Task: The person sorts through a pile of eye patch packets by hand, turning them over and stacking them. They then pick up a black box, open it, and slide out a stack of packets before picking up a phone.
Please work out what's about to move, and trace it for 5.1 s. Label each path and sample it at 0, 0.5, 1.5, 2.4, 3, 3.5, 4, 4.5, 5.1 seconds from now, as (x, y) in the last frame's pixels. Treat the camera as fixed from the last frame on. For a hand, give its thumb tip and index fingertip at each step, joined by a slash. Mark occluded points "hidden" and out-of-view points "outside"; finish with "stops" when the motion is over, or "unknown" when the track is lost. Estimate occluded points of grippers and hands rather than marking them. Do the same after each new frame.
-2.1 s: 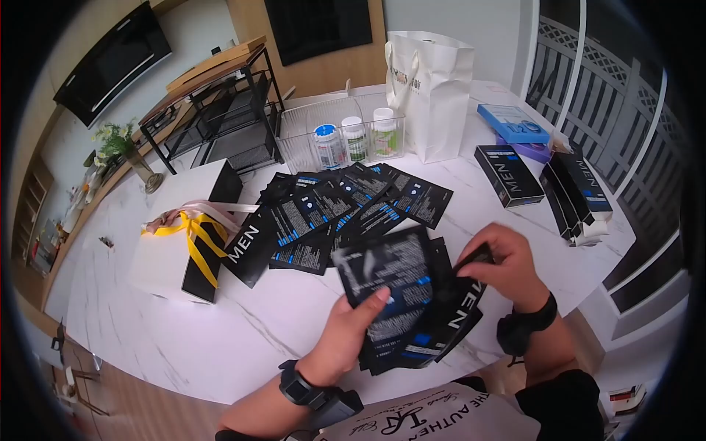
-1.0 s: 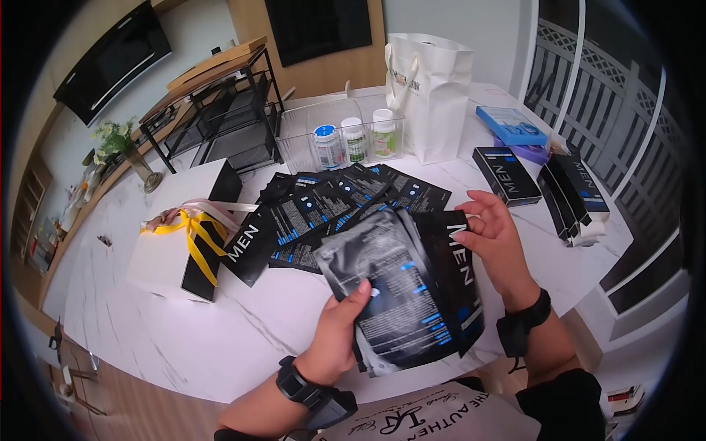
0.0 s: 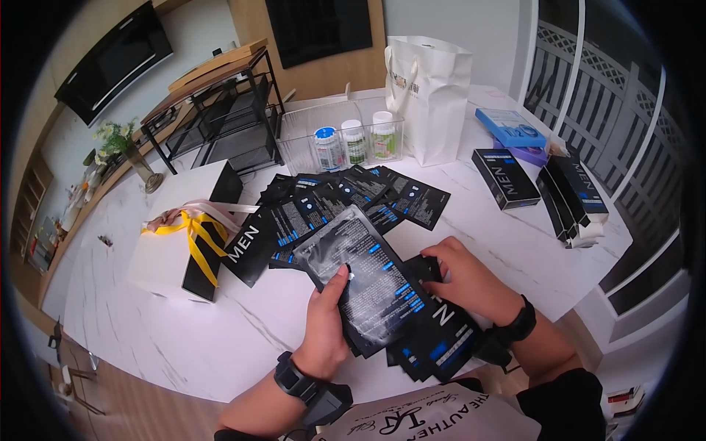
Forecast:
stack of black MEN eye patch packets: (362, 280) (381, 282) (367, 277) (351, 272) (379, 271) (377, 283) (346, 268) stops
left hand: (343, 267)/(365, 263) (370, 275)/(383, 269) (368, 274)/(372, 261) (341, 266)/(353, 257) (379, 286)/(381, 269) (372, 281)/(378, 269) (340, 268)/(348, 253) (341, 270)/(352, 255) (333, 267)/(344, 253)
right hand: (429, 288)/(428, 259) (414, 286)/(425, 284) (430, 270)/(434, 253) (430, 279)/(429, 266) (431, 267)/(433, 283) (480, 263)/(470, 263) (447, 263)/(444, 247) (482, 258)/(470, 259) (428, 266)/(420, 251)

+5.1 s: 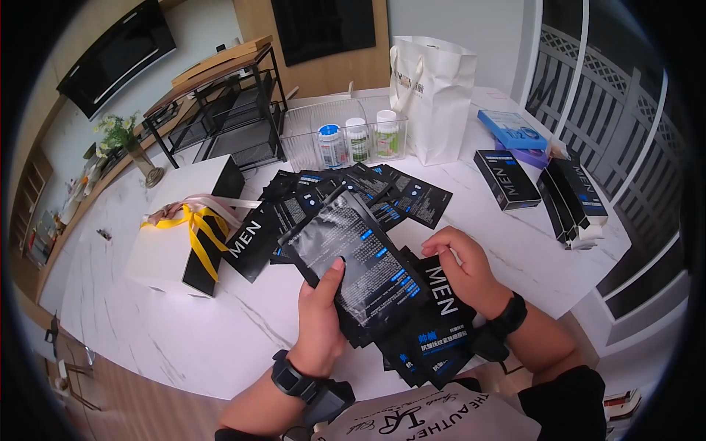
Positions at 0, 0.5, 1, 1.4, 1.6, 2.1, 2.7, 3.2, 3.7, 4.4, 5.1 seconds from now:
stack of black MEN eye patch packets: (353, 265) (346, 261) (368, 270) (357, 278) (361, 276) (374, 269) (355, 264) (341, 262) (350, 270) (337, 257) (410, 288)
left hand: (338, 262)/(348, 249) (328, 257)/(343, 246) (362, 265)/(364, 252) (343, 261)/(363, 255) (346, 260)/(366, 256) (368, 270)/(367, 253) (341, 258)/(345, 243) (336, 256)/(353, 248) (343, 260)/(355, 249) (335, 270)/(335, 247) (361, 271)/(339, 233)
right hand: (431, 264)/(424, 249) (395, 258)/(385, 249) (395, 269)/(412, 264) (437, 220)/(429, 226) (438, 247)/(440, 237) (418, 244)/(411, 209) (418, 263)/(414, 241) (436, 234)/(435, 231) (440, 247)/(437, 258) (436, 259)/(426, 266) (430, 259)/(419, 233)

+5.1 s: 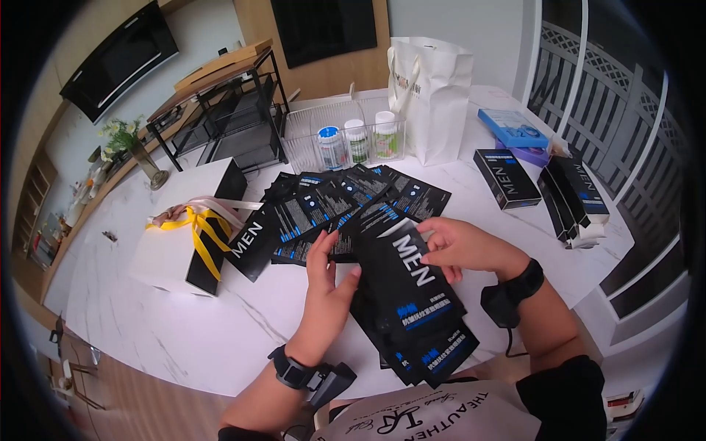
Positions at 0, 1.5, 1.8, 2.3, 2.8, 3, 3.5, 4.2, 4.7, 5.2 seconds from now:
stack of black MEN eye patch packets: (406, 287) (398, 267) (396, 209) (386, 236) (385, 254) (402, 247) (396, 254) (400, 246) (401, 264) (398, 271)
left hand: (357, 271)/(336, 233) (387, 273)/(382, 253) (387, 238)/(364, 206) (384, 256)/(361, 236) (388, 264)/(344, 221) (377, 269)/(336, 220) (388, 268)/(349, 221) (403, 269)/(375, 230) (404, 295)/(388, 218) (402, 325)/(409, 255)
right hand: (425, 259)/(416, 233) (417, 268)/(419, 219) (429, 231)/(422, 199) (405, 253)/(405, 226) (401, 276)/(397, 239) (404, 275)/(403, 246) (398, 275)/(399, 242) (399, 273)/(392, 250) (405, 286)/(396, 265) (418, 321)/(387, 302)

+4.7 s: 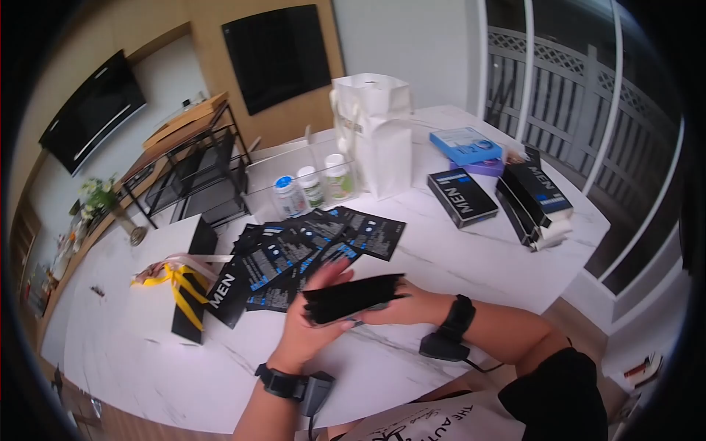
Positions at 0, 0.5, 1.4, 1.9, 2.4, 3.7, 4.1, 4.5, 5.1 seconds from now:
stack of black MEN eye patch packets: (353, 300) (350, 307) (320, 307) (321, 308) (313, 306) (359, 306) (373, 315) (392, 323) (511, 287)
black MEN box: (538, 192) (538, 192) (538, 199) (530, 195) (464, 234) (434, 304) (434, 304) (434, 304) (417, 304)
left hand: (357, 328)/(333, 261) (354, 354)/(359, 291) (268, 286)/(319, 267) (271, 284)/(320, 263) (261, 286)/(312, 260) (265, 310)/(269, 257) (290, 305)/(301, 266) (326, 312)/(321, 276) (431, 360)/(456, 332)
right hand: (362, 318)/(351, 301) (376, 349)/(348, 335) (499, 173)/(518, 152) (517, 202)/(535, 178) (470, 269)/(472, 215) (398, 332)/(390, 313) (409, 334)/(402, 309) (420, 352)/(421, 303) (530, 309)/(531, 292)

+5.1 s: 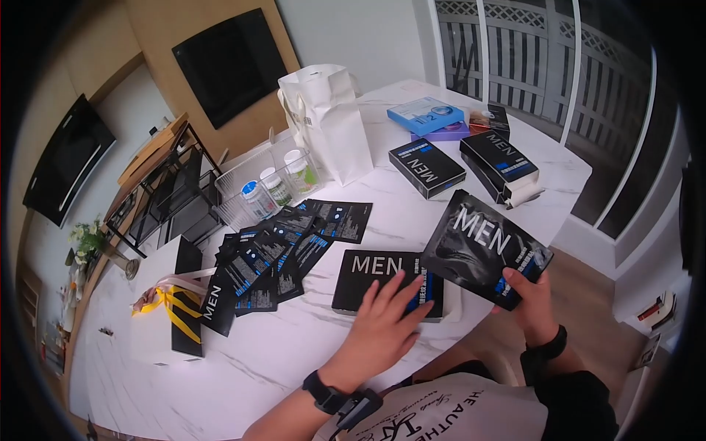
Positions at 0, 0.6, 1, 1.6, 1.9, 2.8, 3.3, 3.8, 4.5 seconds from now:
stack of black MEN eye patch packets: (483, 249) (486, 299) (483, 307) (490, 283) (485, 281) (454, 285) (441, 257) (328, 218) hidden
black MEN box: (386, 282) (384, 275) (384, 277) (387, 281) (386, 281) (386, 290) (367, 277) (289, 259) (306, 272)
left hand: (413, 337)/(431, 304) (420, 319)/(431, 309) (415, 327)/(428, 321) (417, 333)/(430, 328) (418, 333)/(432, 329) (432, 340)/(440, 332) (321, 277)/(332, 270) (261, 276)/(287, 261) (271, 275)/(297, 266)
right hand: (508, 270)/(507, 252) (517, 296)/(503, 281) (513, 297)/(500, 287) (511, 272)/(502, 268) (507, 274)/(497, 268) (441, 296)/(429, 278) (419, 280)/(425, 226) (329, 278)/(307, 186) (347, 273)/(331, 196)

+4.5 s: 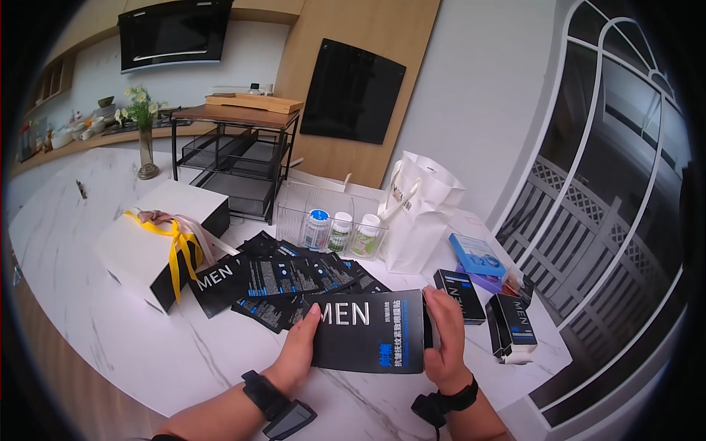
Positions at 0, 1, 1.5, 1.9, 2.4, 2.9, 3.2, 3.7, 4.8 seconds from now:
black MEN box: (366, 331) (362, 327) (368, 331) (368, 332) (364, 332) (454, 300) (469, 286) stops
black MEN eye patch packet: (367, 282) (367, 282) (367, 282) (367, 282) (367, 282) (367, 282) (367, 282) (367, 282) (427, 304)
left hand: (314, 307)/(337, 314) (313, 309)/(328, 313) (315, 309)/(333, 315) (316, 309)/(332, 316) (312, 305)/(328, 309) (305, 298)/(320, 297) (327, 313)/(334, 307) (331, 321)/(339, 318) (330, 316)/(333, 308)
right hand: (419, 353)/(433, 291) (419, 322)/(430, 285) (426, 315)/(422, 283) (428, 314)/(423, 284) (421, 325)/(423, 284) (484, 316)/(481, 311) (492, 299)/(493, 300) (426, 308)/(432, 297) (397, 313)/(389, 305)

